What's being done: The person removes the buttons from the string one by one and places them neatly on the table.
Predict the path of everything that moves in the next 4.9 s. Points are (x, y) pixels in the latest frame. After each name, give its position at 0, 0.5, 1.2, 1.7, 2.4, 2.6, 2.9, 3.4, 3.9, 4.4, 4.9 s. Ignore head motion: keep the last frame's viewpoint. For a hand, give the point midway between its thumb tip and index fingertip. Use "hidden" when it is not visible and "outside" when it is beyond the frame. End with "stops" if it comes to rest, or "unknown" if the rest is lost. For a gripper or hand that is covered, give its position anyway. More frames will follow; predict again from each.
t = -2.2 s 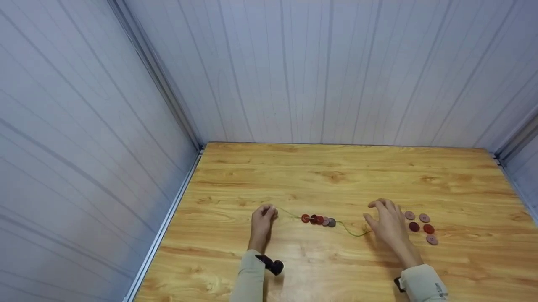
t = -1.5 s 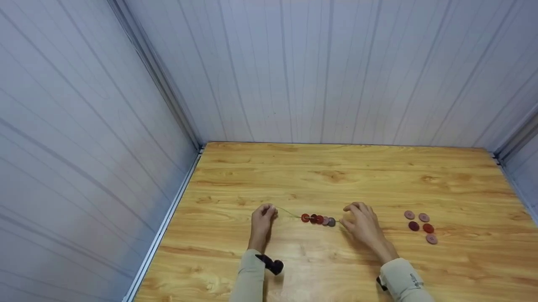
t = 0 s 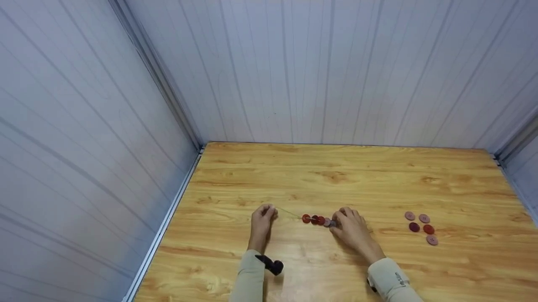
gray button: (333, 223) (337, 225) (342, 225) (348, 224) (361, 222) (365, 221) (369, 221) (375, 220) (381, 220) (385, 221) (389, 221)
right hand: (328, 223) (333, 225) (339, 225) (345, 223) (357, 220) (361, 220) (366, 220) (372, 220) (378, 219) (382, 220) (385, 221)

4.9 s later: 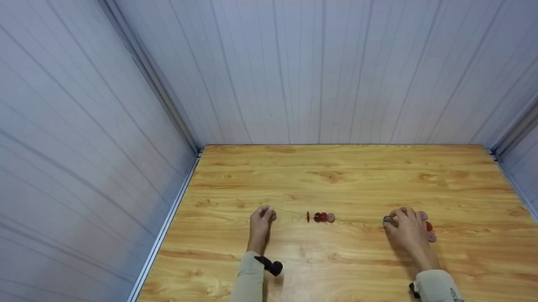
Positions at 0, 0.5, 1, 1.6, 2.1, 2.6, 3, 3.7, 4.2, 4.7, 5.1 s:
gray button: (388, 219) (388, 219) (388, 219) (389, 219) (393, 221) (403, 223) (414, 231) stops
right hand: (384, 218) (385, 218) (385, 218) (386, 218) (389, 219) (399, 220) (409, 230) (410, 234) (411, 233) (407, 226) (387, 219)

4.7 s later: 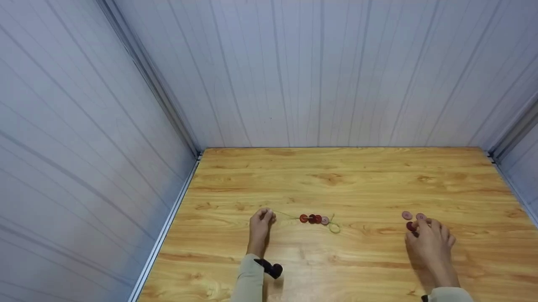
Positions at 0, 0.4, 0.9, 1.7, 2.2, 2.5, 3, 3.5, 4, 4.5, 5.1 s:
pink button: (324, 221) (324, 221) (324, 221) (324, 221) (325, 220) (325, 220) (326, 221) (333, 220) (343, 220) (355, 219) (365, 219)
right hand: (406, 228) (387, 221) (356, 217) (329, 220) (323, 220) (323, 220) (323, 219) (330, 219) (340, 218) (352, 217) (363, 215)

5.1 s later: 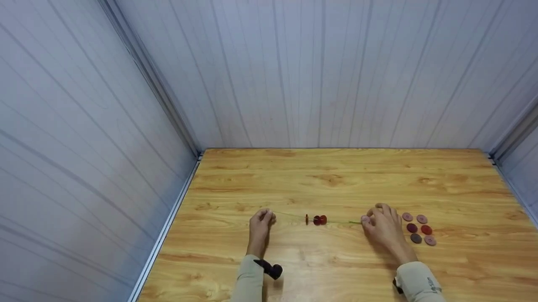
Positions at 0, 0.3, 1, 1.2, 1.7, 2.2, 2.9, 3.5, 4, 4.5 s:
pink button: (366, 220) (370, 220) (378, 219) (381, 219) (386, 221) (387, 221) (391, 223) (405, 226) (419, 235) (433, 244)
right hand: (363, 216) (367, 217) (376, 216) (380, 217) (384, 218) (385, 219) (388, 219) (401, 225) (415, 233) (429, 241)

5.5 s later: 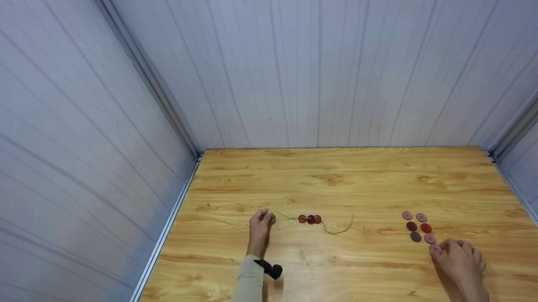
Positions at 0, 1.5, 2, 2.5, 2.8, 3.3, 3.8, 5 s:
right hand: (431, 244) (394, 218) (367, 211) (348, 211) (342, 212) (327, 215) (318, 218) (317, 219)

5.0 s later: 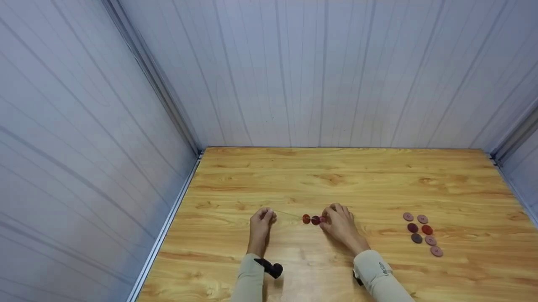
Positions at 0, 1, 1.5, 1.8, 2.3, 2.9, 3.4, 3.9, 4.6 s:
red button: (323, 220) (322, 219) (329, 220) (335, 220) (346, 217) (362, 215) (372, 215) (383, 214) (394, 215)
right hand: (318, 219) (318, 218) (324, 218) (330, 219) (342, 216) (358, 213) (369, 212) (380, 212) (391, 213)

